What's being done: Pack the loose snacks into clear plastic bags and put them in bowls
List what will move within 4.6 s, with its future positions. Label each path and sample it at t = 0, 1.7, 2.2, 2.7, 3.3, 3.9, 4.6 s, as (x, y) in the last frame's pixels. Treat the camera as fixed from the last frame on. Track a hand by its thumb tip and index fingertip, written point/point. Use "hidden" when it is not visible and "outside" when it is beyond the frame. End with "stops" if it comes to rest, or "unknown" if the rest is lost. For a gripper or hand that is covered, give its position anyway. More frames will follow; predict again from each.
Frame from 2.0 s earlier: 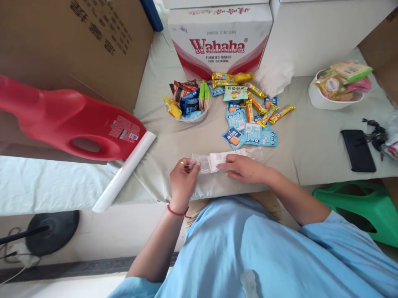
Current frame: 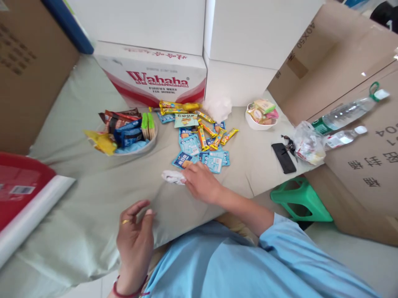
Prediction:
clear plastic bag: hidden hidden hidden (227, 120) (209, 177) (190, 184) (203, 189)
crumpled clear plastic bag: hidden hidden hidden hidden (209, 169) (231, 123) (224, 127)

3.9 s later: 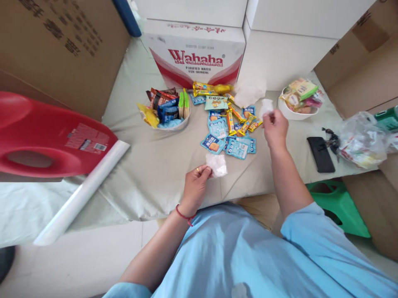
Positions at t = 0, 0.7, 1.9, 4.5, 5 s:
clear plastic bag: (216, 165) (229, 171) (228, 178) (218, 173) (216, 169)
crumpled clear plastic bag: (266, 108) (258, 110) stops
right hand: (263, 112)/(265, 116) (243, 161)/(245, 164) (244, 173)/(242, 166) (240, 170)/(240, 171) (247, 164)/(246, 166)

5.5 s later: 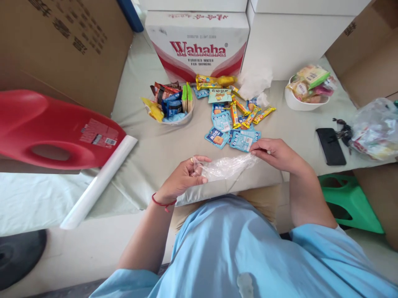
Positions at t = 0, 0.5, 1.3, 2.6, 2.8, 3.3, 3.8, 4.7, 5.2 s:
clear plastic bag: (226, 168) (219, 159) (204, 169) (214, 170) (219, 168) (215, 166) (212, 171) stops
mint green snack packet: (220, 95) (220, 95) (220, 95) (220, 95) (220, 95) (220, 95) (216, 93) (214, 167) (214, 172)
right hand: (251, 152)/(250, 155) (246, 146)/(239, 160) (232, 166)/(237, 167) (247, 166)/(251, 172) (254, 169)/(260, 176) (239, 145)/(241, 147) (224, 104)/(221, 96) (218, 158)/(218, 158) (220, 129)/(220, 130)

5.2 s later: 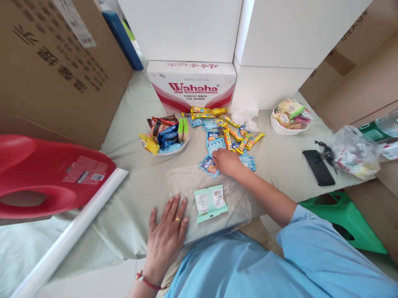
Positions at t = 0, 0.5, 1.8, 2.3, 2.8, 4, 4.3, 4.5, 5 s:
clear plastic bag: (210, 201) (210, 201) (202, 194) (202, 196) (201, 191) (202, 182) (200, 182) (201, 186) (193, 196)
blue snack packet: (210, 166) (211, 166) (201, 202) (201, 202) (201, 202) (201, 202) (201, 202) (201, 202) (198, 207)
left hand: (183, 218)/(185, 198) (185, 216)/(185, 196) (178, 253)/(193, 237) (173, 213)/(175, 209) (182, 225)/(186, 226) (215, 206)/(212, 187) (210, 207)/(212, 192) (208, 206)/(210, 195) (207, 208)/(210, 201)
right hand: (215, 156)/(215, 156) (210, 163)/(212, 161) (243, 227)/(236, 220) (236, 189)/(238, 194) (233, 186)/(238, 191) (242, 187)/(240, 178) (234, 164)/(234, 163) (203, 172)/(198, 162) (210, 193)/(202, 193)

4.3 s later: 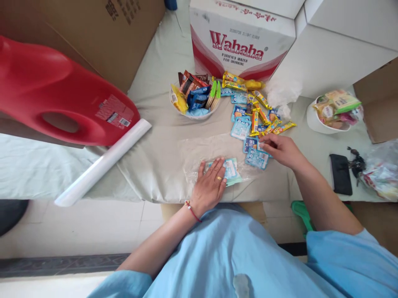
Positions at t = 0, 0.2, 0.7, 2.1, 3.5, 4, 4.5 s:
clear plastic bag: (216, 155) (216, 159) (207, 167) (230, 169) (229, 175) (379, 86) hidden
mint green snack packet: (229, 172) (229, 172) (226, 178) (225, 171) (226, 176) (397, 80) (358, 94)
blue snack packet: (228, 169) (228, 169) (222, 176) (227, 170) hidden hidden hidden
left hand: (224, 180)/(228, 168) (221, 179)/(224, 170) (220, 180)/(223, 174) (227, 186)/(232, 176) (229, 177)/(219, 168) unknown
right hand: (257, 147)/(256, 146) (223, 146)/(219, 135) (227, 167)/(218, 166) (245, 172)/(239, 165) (235, 176)/(231, 170) outside/(392, 75) unknown

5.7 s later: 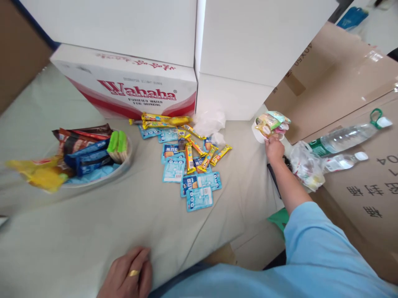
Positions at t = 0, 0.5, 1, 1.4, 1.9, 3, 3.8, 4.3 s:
crumpled clear plastic bag: (218, 139) (218, 139) (218, 139) (218, 139) (218, 139) (218, 139) (196, 221) (183, 238)
mint green snack packet: (277, 117) (277, 99) stops
white bowl of wrapped snacks: (269, 128) (271, 111) stops
clear plastic bowl: (87, 167) (87, 167) (87, 167) (100, 164) (138, 134) (255, 141) (255, 155) (255, 155)
bunch of assorted snack packets: (81, 156) (81, 156) (81, 156) (97, 155) (143, 135) (135, 143) stops
right hand: (267, 141)/(268, 141) (263, 122)/(264, 119) (258, 130)/(262, 124) (250, 184)/(247, 181) (249, 184)/(246, 182) (251, 151)/(248, 142) (196, 215)/(203, 217) (205, 220)/(206, 214)

